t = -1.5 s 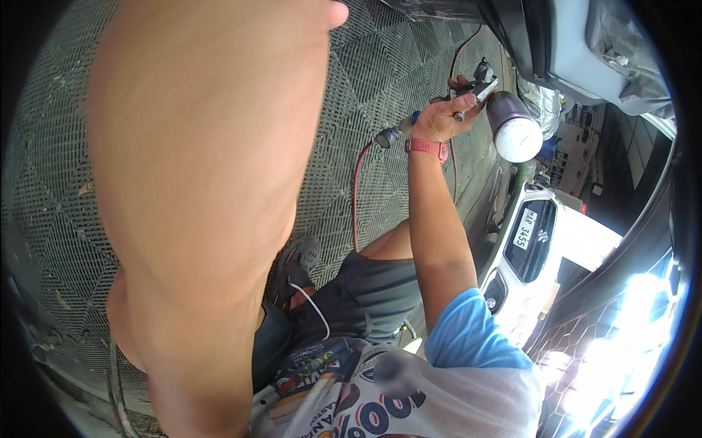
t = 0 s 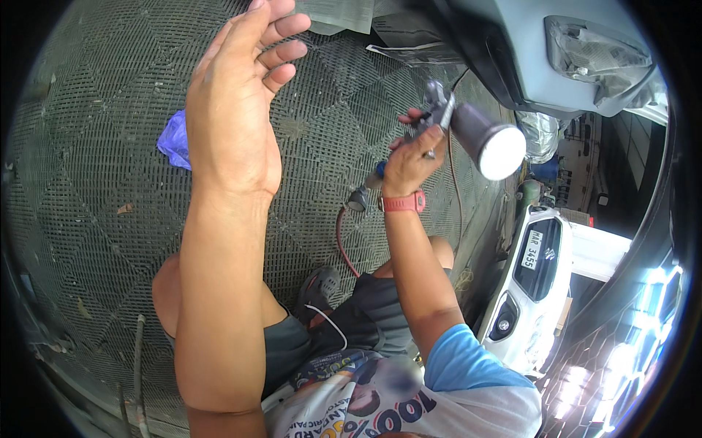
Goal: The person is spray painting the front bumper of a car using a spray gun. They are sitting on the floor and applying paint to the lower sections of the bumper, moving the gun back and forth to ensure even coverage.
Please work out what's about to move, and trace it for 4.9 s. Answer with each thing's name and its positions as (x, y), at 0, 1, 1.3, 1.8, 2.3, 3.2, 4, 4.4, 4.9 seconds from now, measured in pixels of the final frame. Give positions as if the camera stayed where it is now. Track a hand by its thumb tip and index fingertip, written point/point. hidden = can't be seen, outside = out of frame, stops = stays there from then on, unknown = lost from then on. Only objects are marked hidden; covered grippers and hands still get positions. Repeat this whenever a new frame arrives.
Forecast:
silver spray gun with paint cup and air hose: (444, 120) (475, 128) (457, 37) (473, 47) (493, 127) (514, 117) (529, 151) (525, 168) (492, 154)
left hand: (256, 11)/(286, 9) (247, 12)/(269, 14) (251, 14)/(269, 16) (249, 17)/(265, 20) (248, 17)/(264, 20) (264, 19)/(274, 22) (283, 25)/(287, 29) (297, 36)/(295, 40) (316, 78)/(302, 73)
right hand: (440, 124)/(423, 109) (489, 131)/(459, 106) (463, 36)/(422, 25) (490, 50)/(443, 32) (514, 142)/(474, 106) (525, 136)/(487, 99) (542, 160)/(517, 138) (535, 173)/(517, 154) (501, 164)/(481, 139)

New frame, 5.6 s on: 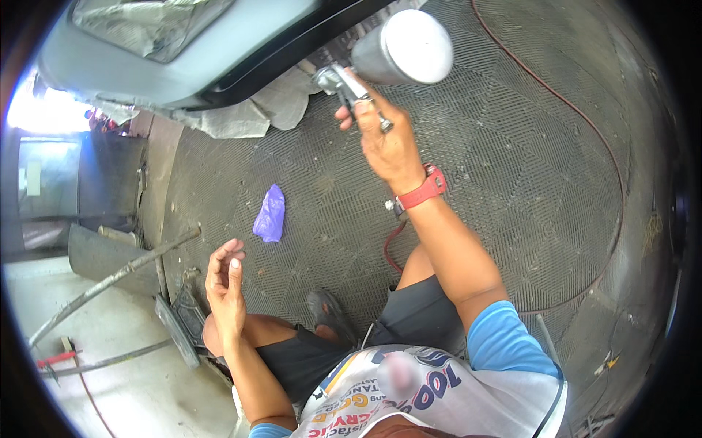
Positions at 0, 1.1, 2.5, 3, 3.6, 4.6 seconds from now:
silver spray gun with paint cup and air hose: (360, 82) (247, 140) (174, 137) (159, 130) (183, 131) (178, 132)
left hand: (236, 259)/(234, 242) (257, 201)/(239, 166) (167, 144)/(188, 136) (156, 140)/(177, 136) (176, 136)/(199, 138) (169, 136)/(192, 136)
right hand: (351, 105)/(346, 74) (240, 161)/(249, 134) (279, 276)/(277, 251) (299, 285)/(299, 265) (292, 298)/(285, 274) (319, 276)/(322, 258)

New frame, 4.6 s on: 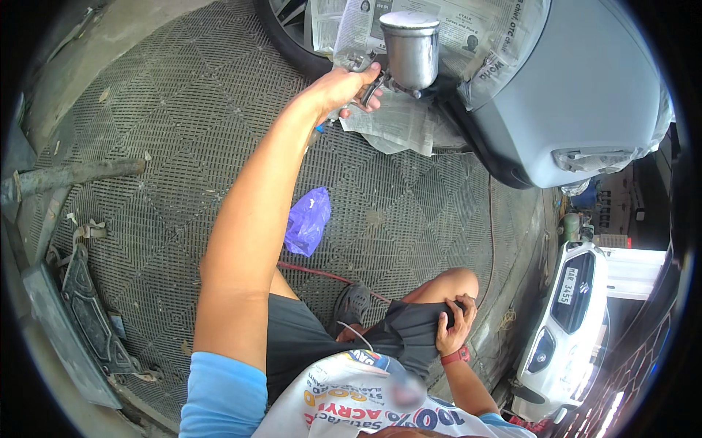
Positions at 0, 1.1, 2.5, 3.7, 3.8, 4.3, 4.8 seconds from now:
silver spray gun with paint cup and air hose: (384, 71) (401, 61) (489, 211) (467, 193) (477, 220) (518, 257) (501, 230)
left hand: (383, 64)/(380, 93) (403, 49)/(398, 79) (394, 252)/(377, 198) (320, 226)/(303, 209) (339, 232)/(323, 214) (326, 223)/(312, 206) (320, 220)/(301, 203)
right hand: (441, 313)/(448, 301) (439, 311)/(446, 299) (474, 212)/(459, 199) (450, 198)/(439, 193) (457, 220)/(451, 214) (513, 260)/(500, 245) (495, 240)/(482, 227)

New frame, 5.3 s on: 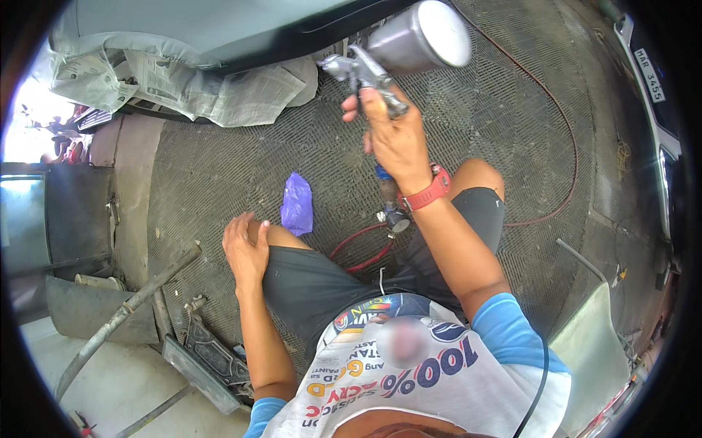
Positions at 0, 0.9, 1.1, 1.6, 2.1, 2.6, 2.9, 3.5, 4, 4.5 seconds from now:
silver spray gun with paint cup and air hose: (375, 71) (384, 22) (436, 14) (498, 12) (503, 11) (487, 16) (471, 5) outside outside outside
right hand: (364, 90)/(355, 75) (384, 21)/(367, 39) (432, 12)/(418, 26) (490, 11)/(473, 19) (494, 5)/(478, 13) (478, 14)/(463, 12) (458, 8)/(444, 5) outside outside outside

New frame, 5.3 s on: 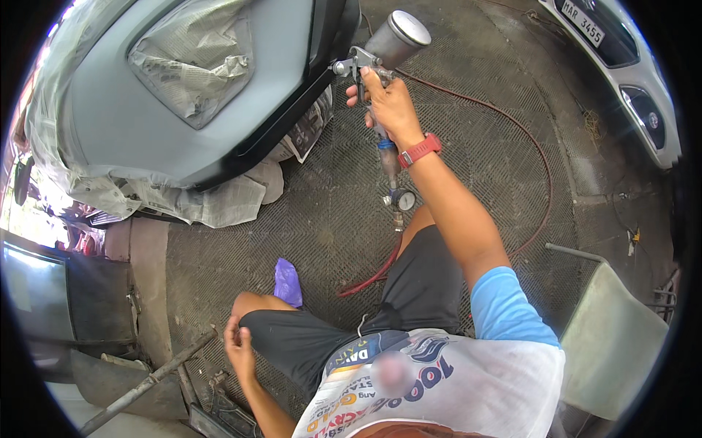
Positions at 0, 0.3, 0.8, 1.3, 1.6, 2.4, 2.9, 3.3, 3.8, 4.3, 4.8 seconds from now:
silver spray gun with paint cup and air hose: (369, 61) (400, 54) (370, 57) (362, 31) outside (391, 90) (355, 128) (397, 62) (372, 61) (387, 51) (373, 98)
left hand: (244, 327)/(235, 317) (267, 330)/(247, 319) (284, 305)/(265, 293) (289, 262)/(277, 248) (277, 272)/(266, 260) (393, 163)/(398, 165) (369, 193)/(369, 186) (291, 245)/(271, 225) (263, 273)/(254, 264) (258, 274)/(253, 265) (255, 276)/(249, 266)
right hand: (364, 69)/(353, 78) (389, 55)/(379, 61) (363, 66)/(355, 74) (353, 41)/(349, 45) outside (405, 88)/(376, 110) (362, 129)/(343, 137) (399, 61)/(386, 71) (376, 53)/(363, 69) (387, 40)/(375, 53) (375, 107)/(364, 98)

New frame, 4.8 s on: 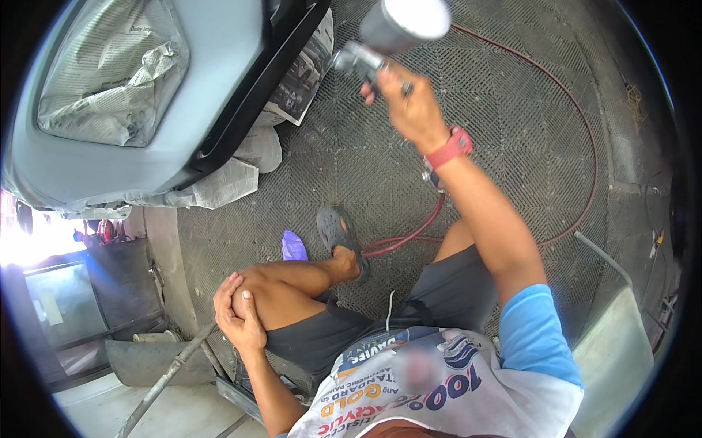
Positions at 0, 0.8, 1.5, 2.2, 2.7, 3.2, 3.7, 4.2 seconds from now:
silver spray gun with paint cup and air hose: (373, 57) (283, 213) (288, 201) (310, 141) (327, 113) (300, 149) (284, 168) (344, 106)
left hand: (247, 291)/(240, 279) (282, 256)/(246, 228) (276, 162)/(249, 123) (233, 305)/(200, 273) (229, 305)/(194, 273) (228, 303)/(196, 270) stops
right hand: (376, 73)/(361, 56) (290, 242)/(283, 215) (299, 232)/(283, 205) (323, 147)/(302, 157) (341, 120)/(315, 125) (310, 157)/(292, 155) (293, 180)/(278, 179) (353, 120)/(335, 112)

